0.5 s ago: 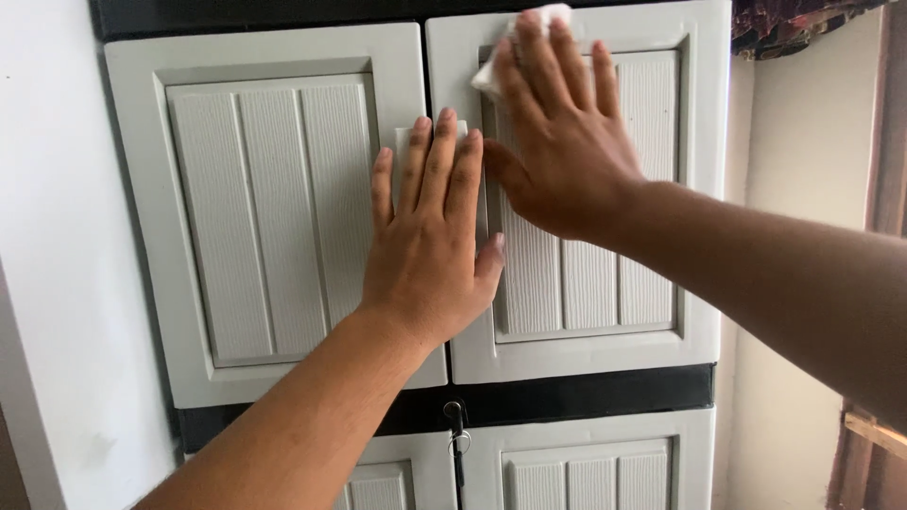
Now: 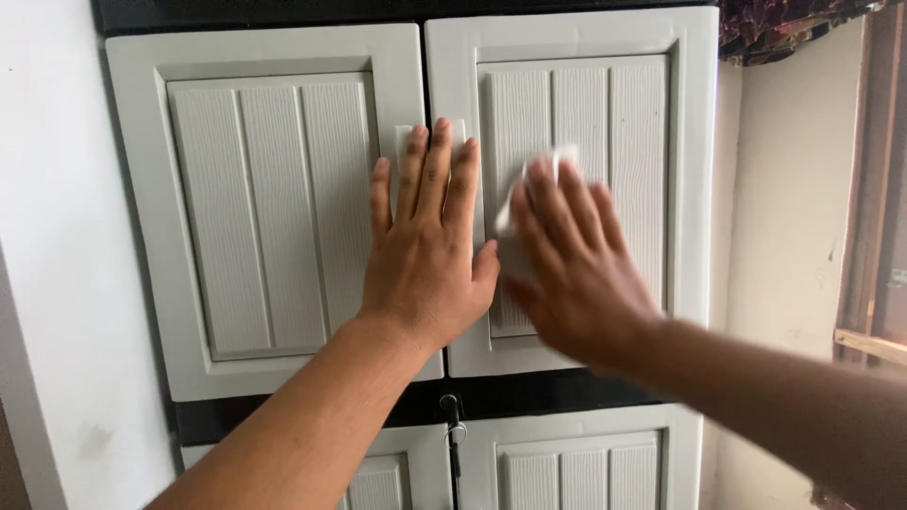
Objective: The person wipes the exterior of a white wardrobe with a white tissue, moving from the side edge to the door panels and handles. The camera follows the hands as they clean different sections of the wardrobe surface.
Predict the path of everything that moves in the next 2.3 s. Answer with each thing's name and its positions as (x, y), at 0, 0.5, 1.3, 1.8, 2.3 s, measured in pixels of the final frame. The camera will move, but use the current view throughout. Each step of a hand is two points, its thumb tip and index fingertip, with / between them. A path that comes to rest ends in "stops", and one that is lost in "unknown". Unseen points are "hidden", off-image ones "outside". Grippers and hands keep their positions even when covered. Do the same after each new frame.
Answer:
white tissue: (533, 184) (517, 151) (512, 156) (520, 148) (521, 215)
left hand: (483, 240)/(468, 143) (473, 251)/(466, 154) (466, 247)/(467, 149) (475, 244)/(478, 164) (476, 210)/(476, 157)
right hand: (504, 281)/(524, 188) (504, 245)/(504, 160) (494, 248)/(489, 169) (494, 240)/(493, 163) (498, 311)/(495, 232)

